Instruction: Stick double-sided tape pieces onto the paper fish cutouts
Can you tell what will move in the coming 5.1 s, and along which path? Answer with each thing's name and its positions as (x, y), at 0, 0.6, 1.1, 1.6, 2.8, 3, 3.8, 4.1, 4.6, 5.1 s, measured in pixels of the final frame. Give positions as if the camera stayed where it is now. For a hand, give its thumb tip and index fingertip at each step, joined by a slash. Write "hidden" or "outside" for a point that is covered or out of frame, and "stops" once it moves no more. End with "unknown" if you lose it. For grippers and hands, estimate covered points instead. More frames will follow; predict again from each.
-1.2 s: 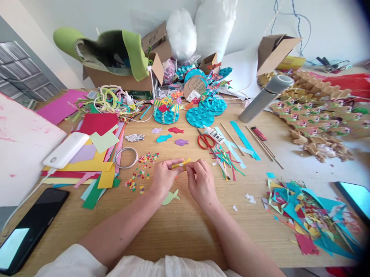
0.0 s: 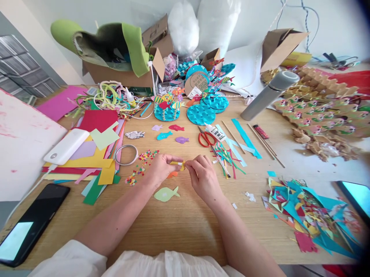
left hand: (188, 169)/(185, 161) (186, 170)/(185, 162) (188, 170)/(185, 163) (185, 172)/(184, 164) (187, 173)/(185, 163) (186, 174)/(186, 159) (184, 162)/(182, 154) (186, 164)/(185, 156) (188, 163)/(184, 165) (189, 164)/(182, 157)
right hand: (188, 165)/(184, 168) (188, 166)/(183, 169) (188, 165)/(184, 170) (186, 166)/(183, 171) (190, 165)/(186, 168) (189, 166)/(186, 168) (188, 164)/(186, 166) (190, 163)/(187, 165) (193, 160)/(190, 163) (190, 164)/(186, 167)

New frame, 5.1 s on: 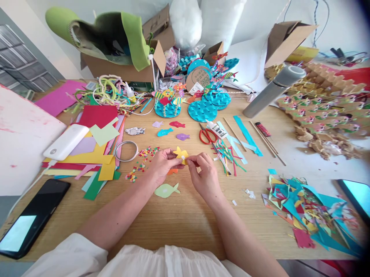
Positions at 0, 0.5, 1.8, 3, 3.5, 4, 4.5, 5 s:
yellow paper fish: (182, 155) (182, 157) (181, 158) (181, 159) (181, 160) (181, 160) (181, 161) (184, 163)
left hand: (190, 160)/(183, 153) (186, 159)/(187, 152) (185, 159)/(186, 155) (189, 165)/(186, 157) (188, 164)/(186, 157) (187, 166)/(186, 158) (184, 167)/(186, 155) (183, 169)/(184, 151)
right hand: (190, 160)/(187, 164) (191, 161)/(187, 164) (189, 162)/(185, 166) (190, 162)/(186, 167) (189, 162)/(186, 166) (188, 162)/(185, 166) (187, 161)/(186, 164) (197, 156)/(195, 159)

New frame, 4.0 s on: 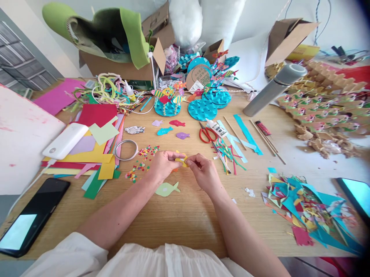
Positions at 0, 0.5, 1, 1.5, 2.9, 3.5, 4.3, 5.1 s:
yellow paper fish: (181, 159) (181, 160) (184, 162) (184, 160) (185, 163) (172, 144) (161, 150) (161, 150)
left hand: (187, 165)/(186, 157) (184, 166)/(186, 154) (183, 168)/(183, 150) (180, 161)/(180, 147) (181, 164)/(184, 150) (169, 144)/(170, 131) (167, 137)/(175, 138) (150, 154)/(155, 156)
right hand: (188, 161)/(185, 164) (187, 160)/(186, 163) (197, 155)/(195, 158) (196, 160)/(187, 159) (224, 177)/(225, 183) (213, 170)/(217, 176) (213, 162)/(214, 166) (175, 145)/(171, 146)

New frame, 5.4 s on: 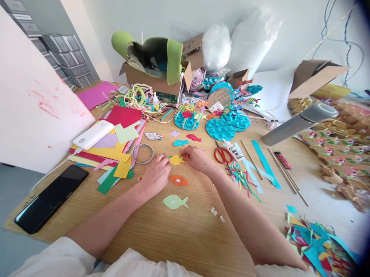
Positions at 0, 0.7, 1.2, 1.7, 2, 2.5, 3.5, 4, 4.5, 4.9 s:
yellow paper fish: (176, 160) (175, 160) (177, 157) (181, 154) stops
orange paper fish: (179, 181) (179, 181) (179, 181) (179, 181) (179, 181) (178, 181) (181, 179) (179, 171) (178, 177) (178, 175)
left hand: (166, 170)/(172, 168) (166, 171)/(172, 168) (162, 166)/(170, 164) (166, 168)/(174, 162) (173, 177)/(174, 176) (171, 178)/(174, 178) (185, 180)/(187, 176) (177, 170)/(179, 167) (184, 180)/(182, 172) (183, 178)/(182, 171)
right hand: (187, 157)/(181, 157) (185, 157)/(183, 160) (184, 154)/(186, 158) (192, 153)/(190, 155) (187, 178)/(186, 178) (186, 181)/(186, 182) (186, 179)/(186, 185) (193, 179)/(191, 175) (187, 181)/(181, 180) (187, 181)/(181, 181)

